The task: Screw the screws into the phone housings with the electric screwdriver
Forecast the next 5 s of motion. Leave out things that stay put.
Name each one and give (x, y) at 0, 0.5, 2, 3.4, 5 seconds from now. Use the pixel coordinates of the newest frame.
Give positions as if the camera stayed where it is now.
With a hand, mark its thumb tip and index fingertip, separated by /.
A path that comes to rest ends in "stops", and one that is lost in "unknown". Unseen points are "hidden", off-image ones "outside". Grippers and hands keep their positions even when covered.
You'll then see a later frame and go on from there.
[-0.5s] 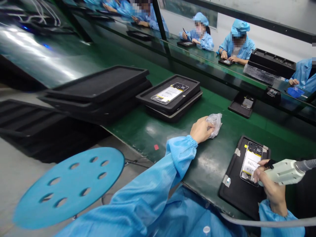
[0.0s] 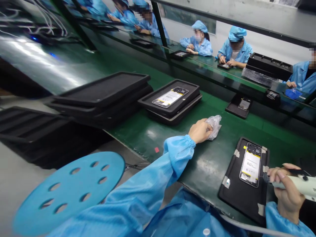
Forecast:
white electric screwdriver: (302, 186) (302, 185) (293, 181) (288, 172) (299, 187)
left hand: (210, 131)/(212, 133) (218, 134)/(219, 134) (249, 177)/(255, 171) (245, 165)/(252, 159) (261, 182)/(266, 172)
right hand: (279, 171)/(285, 168) (278, 172)/(277, 180) (266, 168)/(266, 169) (262, 166)/(264, 166) (301, 181)/(300, 187)

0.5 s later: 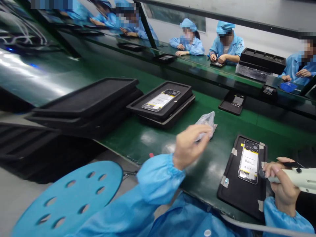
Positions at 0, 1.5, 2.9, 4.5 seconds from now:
white electric screwdriver: (299, 179) (289, 176) (285, 167) (297, 181)
left hand: (211, 135)/(213, 134) (247, 175)/(254, 168) (243, 163)/(249, 156) (260, 178)/(265, 168)
right hand: (275, 167)/(274, 176) (262, 165)/(263, 166) (259, 163)/(262, 162) (299, 175)/(298, 181)

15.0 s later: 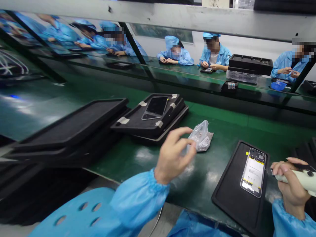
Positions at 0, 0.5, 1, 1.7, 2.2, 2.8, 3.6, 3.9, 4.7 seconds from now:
white electric screwdriver: (302, 180) (277, 173) (271, 169) (271, 170) (273, 171) (271, 164) (266, 163) (270, 175) (269, 172)
left hand: (195, 143)/(196, 145) (237, 181)/(235, 181) (236, 182)/(238, 182) (236, 181)/(238, 182) (234, 177)/(236, 179) (233, 175)/(234, 176) (238, 182)/(243, 182) (239, 185)/(241, 185) (242, 189)/(239, 185)
right hand: (283, 167)/(290, 160) (251, 168)/(252, 167) (242, 167)/(244, 175) (243, 166)/(244, 178) (244, 167)/(246, 178) (245, 164)/(248, 175) (241, 165)/(244, 175) (249, 169)/(249, 174) (242, 170)/(244, 173)

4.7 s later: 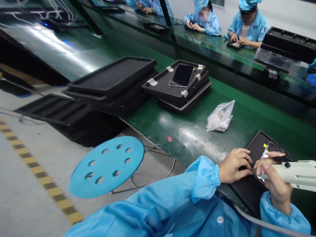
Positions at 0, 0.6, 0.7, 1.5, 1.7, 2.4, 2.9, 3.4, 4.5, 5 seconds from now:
white electric screwdriver: (297, 174) (294, 168) (293, 169) (303, 174) (312, 182) (308, 182) (303, 180) (302, 180) hidden hidden
left hand: (254, 178)/(252, 173) (220, 121)/(223, 119) (223, 122)/(224, 121) (220, 118)/(220, 119) (218, 117)/(220, 118) (254, 173)/(257, 161) (253, 174)/(259, 161) (255, 177)/(259, 161) (247, 170)/(248, 174) unknown
right hand: (264, 162)/(265, 165) (263, 161)/(264, 156) (262, 162)/(264, 157) (268, 164)/(270, 159) (285, 166)/(290, 161) (277, 167)/(280, 165) (272, 166)/(276, 162) (269, 166)/(269, 174) unknown

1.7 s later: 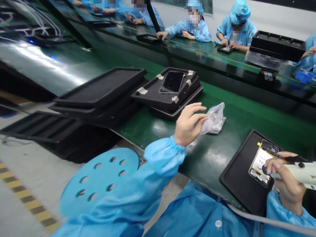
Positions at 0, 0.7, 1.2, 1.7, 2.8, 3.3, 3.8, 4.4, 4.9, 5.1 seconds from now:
white electric screwdriver: (301, 174) (297, 174) (292, 172) (291, 173) hidden hidden (295, 167) (309, 179) (306, 180) (308, 183)
left hand: (208, 119)/(211, 121) (249, 172)/(251, 159) (248, 173)/(253, 159) (250, 175)/(253, 159) (242, 170)/(243, 173) unknown
right hand: (276, 161)/(281, 156) (268, 162)/(270, 160) (264, 162)/(267, 158) (261, 163)/(261, 171) unknown

